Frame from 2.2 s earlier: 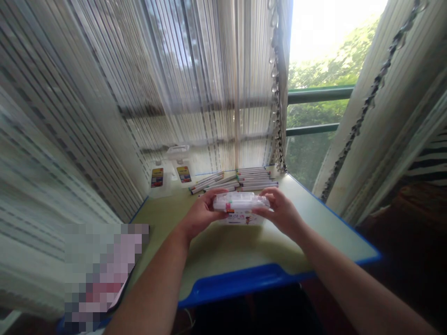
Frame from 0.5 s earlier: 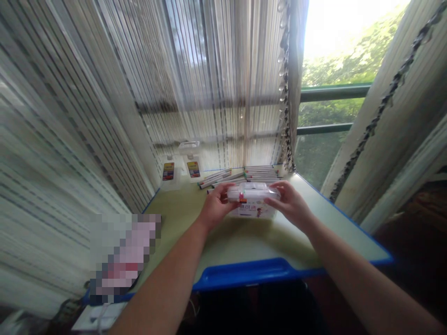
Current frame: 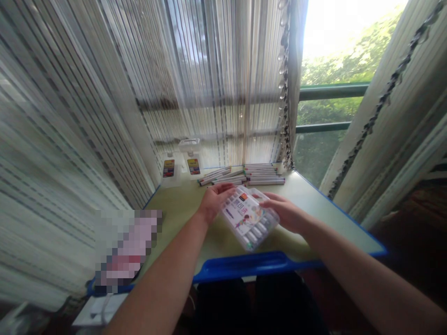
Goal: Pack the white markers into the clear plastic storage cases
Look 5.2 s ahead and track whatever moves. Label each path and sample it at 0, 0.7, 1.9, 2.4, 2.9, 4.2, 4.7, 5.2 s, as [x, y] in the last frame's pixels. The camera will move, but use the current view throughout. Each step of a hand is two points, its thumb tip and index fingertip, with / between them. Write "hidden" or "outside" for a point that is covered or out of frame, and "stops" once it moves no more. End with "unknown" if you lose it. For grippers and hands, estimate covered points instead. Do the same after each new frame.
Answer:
flat clear case full of markers: [249, 217] [247, 206] [249, 203] [264, 197] [272, 200] [303, 197] [304, 197] [315, 200]
bunch of white markers: [263, 173] [263, 173] [263, 173] [263, 173] [263, 173] [263, 173] [259, 173] [262, 186]
left hand: [237, 189]/[233, 186] [235, 196]/[239, 197] [240, 199]/[242, 206] [241, 194]/[238, 190] [254, 208]/[250, 198] [271, 181]/[265, 176] [278, 169]/[268, 164] [285, 184]/[273, 174]
right hand: [259, 205]/[252, 197] [264, 191]/[262, 188] [275, 177]/[264, 181] [279, 196]/[274, 187] [283, 195]/[282, 186] [314, 214]/[304, 194] [316, 218]/[306, 194] [328, 217]/[316, 195]

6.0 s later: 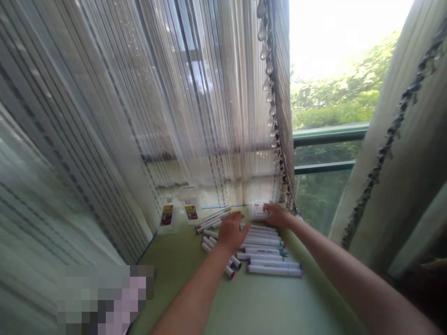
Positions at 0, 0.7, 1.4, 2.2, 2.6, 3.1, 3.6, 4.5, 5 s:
tall clear case with colorful label: [191, 209] [193, 212] [214, 256] outside outside [260, 329] [243, 259] [261, 279] [251, 265]
clear plastic lid with handle: [188, 192] [190, 198] [196, 219] [237, 268] [198, 296] [197, 284] stops
white marker with pink end: [275, 272] [275, 272] [275, 272] hidden hidden hidden hidden hidden [279, 263]
left hand: [247, 225]/[245, 218] [188, 206]/[186, 195] [193, 225]/[190, 202] [226, 258]/[231, 262] [199, 307]/[193, 287] outside/[223, 286] [242, 258]/[237, 237] [270, 295]/[256, 255] [257, 282]/[245, 247]
right hand: [269, 222]/[263, 213] [192, 213]/[199, 198] unknown

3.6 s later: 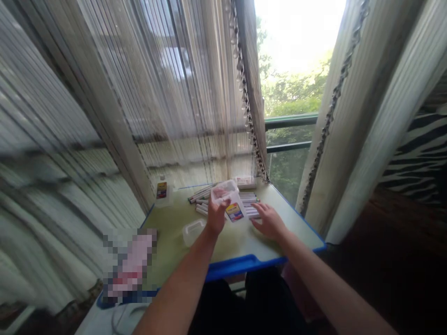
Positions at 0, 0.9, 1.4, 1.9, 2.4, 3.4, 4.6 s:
tall clear case with colorful label: [230, 202] [240, 211] [235, 209] [238, 215] [243, 211] [249, 210] [248, 213]
white marker with pink end: hidden hidden [256, 216] [264, 212] [277, 204] [271, 207] [252, 212]
left hand: [229, 199]/[224, 190] [248, 220]/[238, 198] [239, 213]/[231, 197] [234, 214]/[231, 201] [243, 219]/[237, 200] [250, 220]/[240, 197] [252, 223]/[242, 200]
right hand: [254, 218]/[250, 204] [257, 219]/[256, 217] [270, 220]/[266, 216] [273, 217]/[268, 211] [287, 206]/[286, 204] [296, 212]/[302, 205] [261, 216]/[253, 215]

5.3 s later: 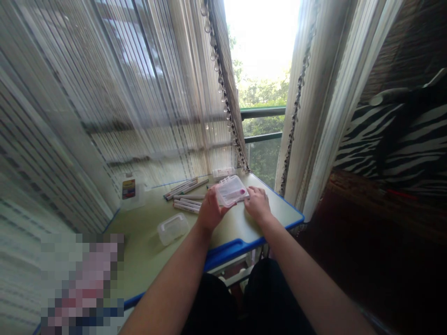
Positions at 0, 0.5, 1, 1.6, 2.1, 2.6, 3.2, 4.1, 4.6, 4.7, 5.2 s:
white marker with pink end: [235, 194] [237, 193] [236, 194] [225, 200] [225, 202] [229, 207] stops
white marker with purple end: [243, 199] [246, 202] [247, 204] [259, 197] [262, 201] [236, 202] stops
left hand: [235, 204]/[220, 184] [233, 202]/[221, 186] [233, 204]/[222, 188] [229, 200]/[217, 186] [230, 201]/[219, 188] [233, 204]/[225, 192] stops
right hand: [247, 199]/[244, 191] [256, 204]/[249, 199] [259, 207]/[252, 201] [275, 191]/[272, 190] [281, 202]/[278, 196] [239, 206]/[234, 199] [240, 207]/[234, 200] [242, 206]/[237, 202] [244, 208]/[238, 201] [243, 208]/[238, 202] [240, 206]/[237, 200]

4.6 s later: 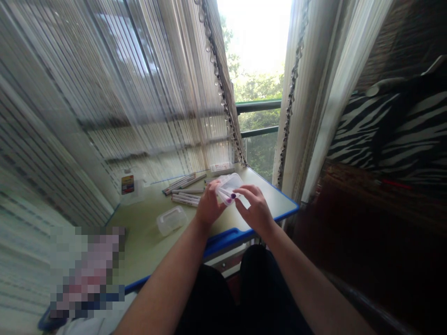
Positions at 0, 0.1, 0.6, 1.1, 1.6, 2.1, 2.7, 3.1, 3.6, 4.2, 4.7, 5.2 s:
tall clear case with colorful label: [228, 189] [228, 189] [227, 187] [227, 187] [222, 185] [217, 186] [217, 186] [218, 187] [220, 188] [222, 190] stops
white marker with pink end: [227, 199] [227, 199] [226, 198] [225, 198] [219, 195] [213, 196] [212, 194] [214, 195] [216, 197] [217, 199] stops
white marker with purple end: [230, 194] [230, 193] [229, 193] [229, 192] [222, 190] [217, 193] [218, 192] [219, 193] [221, 195] [223, 198] stops
white marker with brown end: hidden hidden hidden hidden [233, 191] [229, 195] [243, 203] [261, 186] [260, 190] [259, 192] [250, 189] [239, 197]
left hand: [230, 198]/[222, 183] [230, 198]/[222, 183] [230, 196]/[220, 182] [229, 195]/[219, 182] [225, 192]/[212, 179] [223, 193]/[208, 179] [222, 194]/[208, 179] [221, 196]/[209, 180] [222, 197]/[212, 181] [222, 200]/[214, 183] [224, 201]/[217, 183] [229, 200]/[217, 183]
right hand: [238, 198]/[232, 193] [237, 199]/[232, 193] [234, 197]/[231, 191] [235, 196]/[231, 192] [243, 188]/[239, 181] [235, 197]/[234, 196] [254, 205]/[255, 206] [264, 197]/[260, 200] [251, 192]/[247, 193] [252, 191]/[256, 189] [243, 192]/[242, 189] [234, 199]/[229, 191]

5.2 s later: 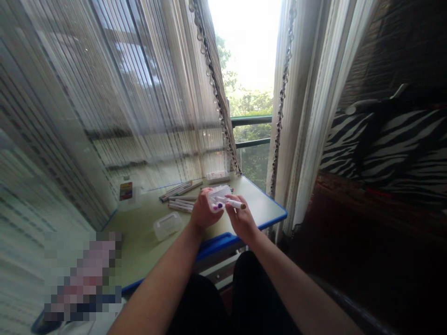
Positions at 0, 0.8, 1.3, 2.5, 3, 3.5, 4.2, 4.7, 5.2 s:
white marker with brown end: [232, 202] [227, 204] stops
right hand: [227, 204]/[223, 197] [224, 204]/[222, 201] [225, 205]/[223, 199] [226, 206]/[225, 204] [222, 209]/[221, 203] [223, 209]/[220, 206] [224, 209]/[219, 204] [225, 206]/[221, 204] [224, 210]/[222, 200]

